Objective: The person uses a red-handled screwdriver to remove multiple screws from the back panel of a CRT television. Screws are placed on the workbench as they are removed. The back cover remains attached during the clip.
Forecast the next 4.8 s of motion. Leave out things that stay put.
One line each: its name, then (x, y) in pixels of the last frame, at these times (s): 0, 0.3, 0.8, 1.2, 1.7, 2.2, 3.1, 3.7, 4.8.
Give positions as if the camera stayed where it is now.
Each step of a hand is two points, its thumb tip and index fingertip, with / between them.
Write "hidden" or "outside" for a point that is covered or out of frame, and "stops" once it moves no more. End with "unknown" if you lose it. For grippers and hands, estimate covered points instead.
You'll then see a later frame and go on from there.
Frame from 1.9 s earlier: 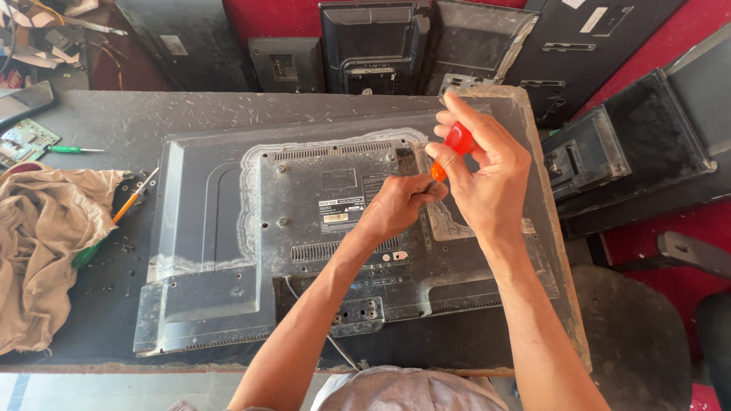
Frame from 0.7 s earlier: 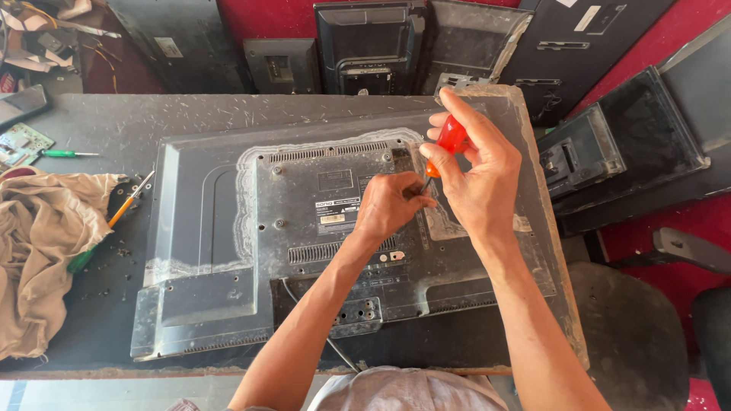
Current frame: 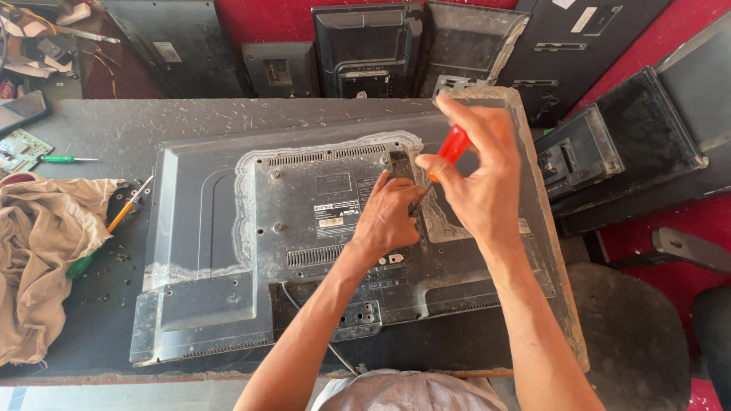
red-handled screwdriver: (445, 158) (448, 155) (455, 160) (463, 165) (518, 158) (546, 158) (545, 178) (392, 199) (303, 220)
left hand: (408, 221)/(423, 194) (411, 215)/(418, 202) (408, 217)/(420, 206) (414, 216)/(423, 207) (431, 211)/(434, 203) (439, 211)/(438, 207) (273, 205)/(279, 188) (183, 280)/(188, 258) (316, 260)/(316, 230)
right hand: (428, 154)/(449, 97) (436, 154)/(460, 94) (450, 154)/(472, 107) (470, 151)/(494, 108) (534, 150)/(581, 107) (568, 158)/(600, 128) (573, 176)/(572, 154) (422, 198)/(453, 169) (297, 230)/(307, 186)

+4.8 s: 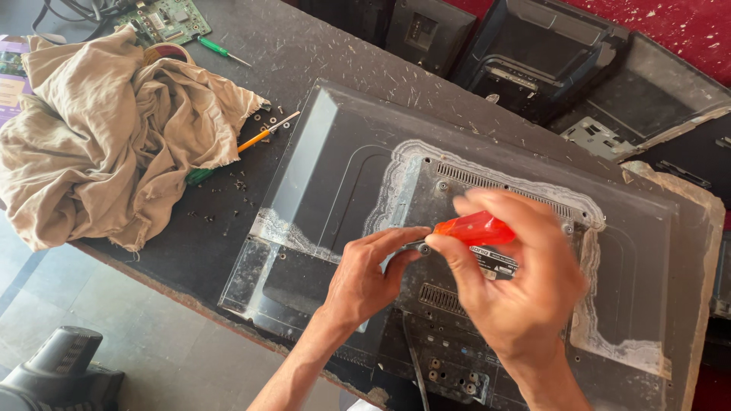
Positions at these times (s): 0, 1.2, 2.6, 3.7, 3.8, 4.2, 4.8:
red-handled screwdriver: (457, 231) (440, 196) (441, 170) stops
left hand: (405, 253)/(425, 226) (412, 218)/(423, 209) (409, 206)/(409, 194) (416, 211)/(403, 190) stops
right hand: (438, 235)/(489, 201) (415, 208)/(425, 139) (409, 176)/(428, 105) stops

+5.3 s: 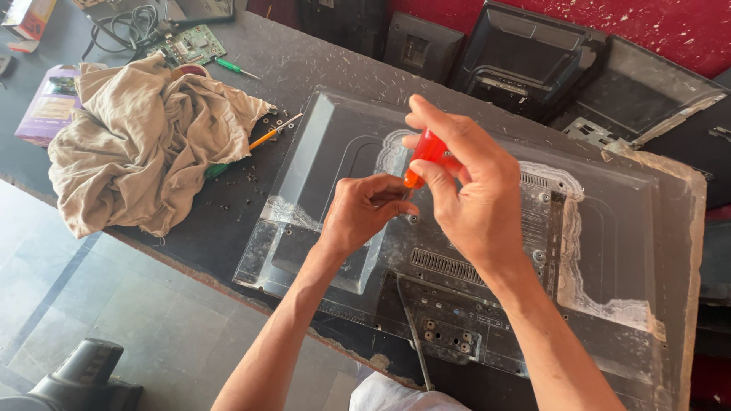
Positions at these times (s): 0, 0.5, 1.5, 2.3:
red-handled screwdriver: (424, 158) (443, 154) (483, 118) (452, 94)
left hand: (413, 206)/(407, 190) (388, 211)/(402, 180) (234, 223)/(242, 209) (435, 142)/(430, 135)
right hand: (414, 160)/(416, 97) (440, 146)/(455, 85) (493, 103)/(524, 56) (432, 95)/(453, 25)

